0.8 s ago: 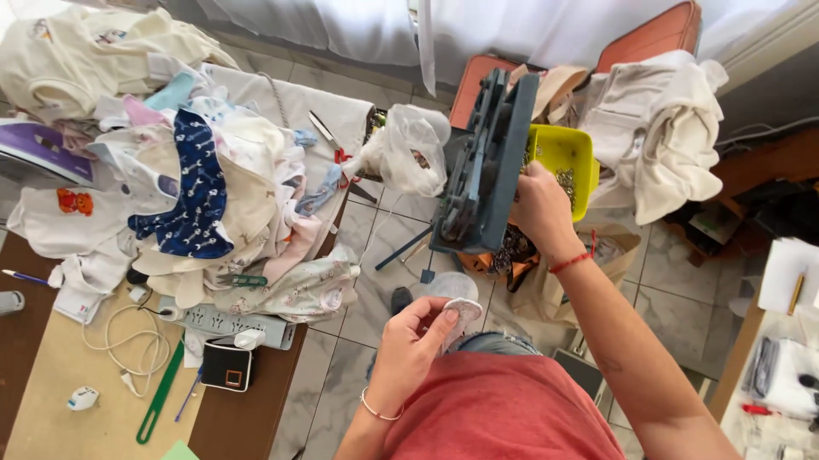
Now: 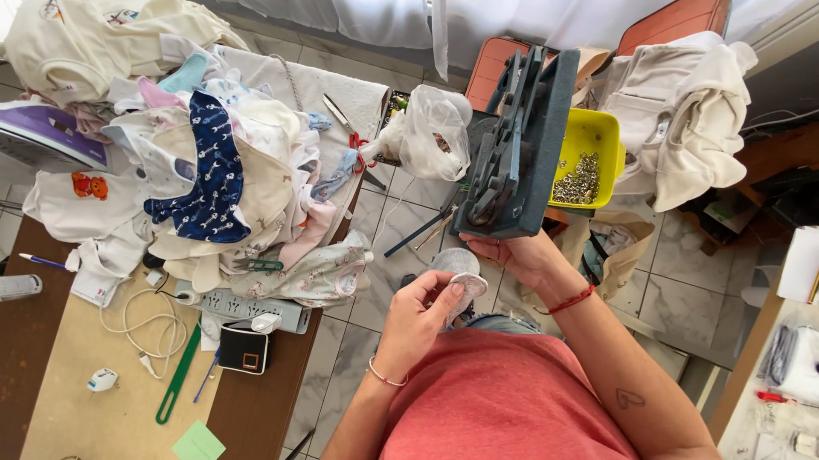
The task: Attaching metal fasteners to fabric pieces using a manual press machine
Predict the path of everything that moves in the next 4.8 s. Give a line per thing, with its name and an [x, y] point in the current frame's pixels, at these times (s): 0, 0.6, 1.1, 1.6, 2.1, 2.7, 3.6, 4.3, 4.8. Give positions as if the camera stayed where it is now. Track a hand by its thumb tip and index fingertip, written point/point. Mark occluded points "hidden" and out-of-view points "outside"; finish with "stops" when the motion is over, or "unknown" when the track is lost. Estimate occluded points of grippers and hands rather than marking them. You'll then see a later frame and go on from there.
small white-grey fabric piece: [462, 284] [468, 289] [461, 290] [461, 282] [450, 269] [446, 267] [445, 260] [454, 268] [464, 259]
left hand: [457, 289]/[463, 287] [461, 292]/[467, 290] [457, 292]/[464, 290] [456, 289]/[462, 286] [443, 273]/[450, 272] [441, 264]/[447, 263] [439, 260]/[446, 259] [448, 259]/[454, 259] [449, 237]/[454, 242]
right hand: [477, 222]/[473, 215] [565, 166]/[564, 161] [562, 167]/[563, 162] [569, 169]/[564, 162] [492, 222]/[480, 217] [479, 232]/[474, 242] [480, 222]/[466, 215] [466, 256]/[462, 263] [475, 233]/[472, 220]

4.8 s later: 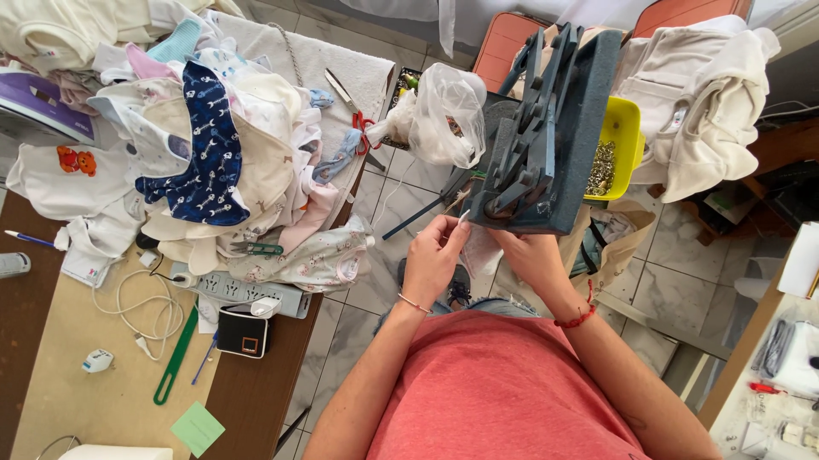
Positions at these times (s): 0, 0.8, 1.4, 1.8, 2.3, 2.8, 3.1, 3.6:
small white-grey fabric piece: [477, 249] [476, 235] [473, 227] [466, 224] [471, 256] stops
left hand: [464, 226]/[468, 231] [460, 210]/[459, 217] [460, 204]/[460, 212] [458, 205]/[458, 211] [475, 245]/[472, 243] [466, 252]/[469, 262] [462, 247]/[474, 260] [469, 252]/[477, 265]
right hand: [489, 221]/[486, 208] [509, 240]/[500, 226] [505, 227]/[499, 215] [498, 228]/[495, 217] [498, 242]/[491, 242] [581, 127]/[588, 143] [574, 110]/[581, 118] [509, 226]/[522, 234]

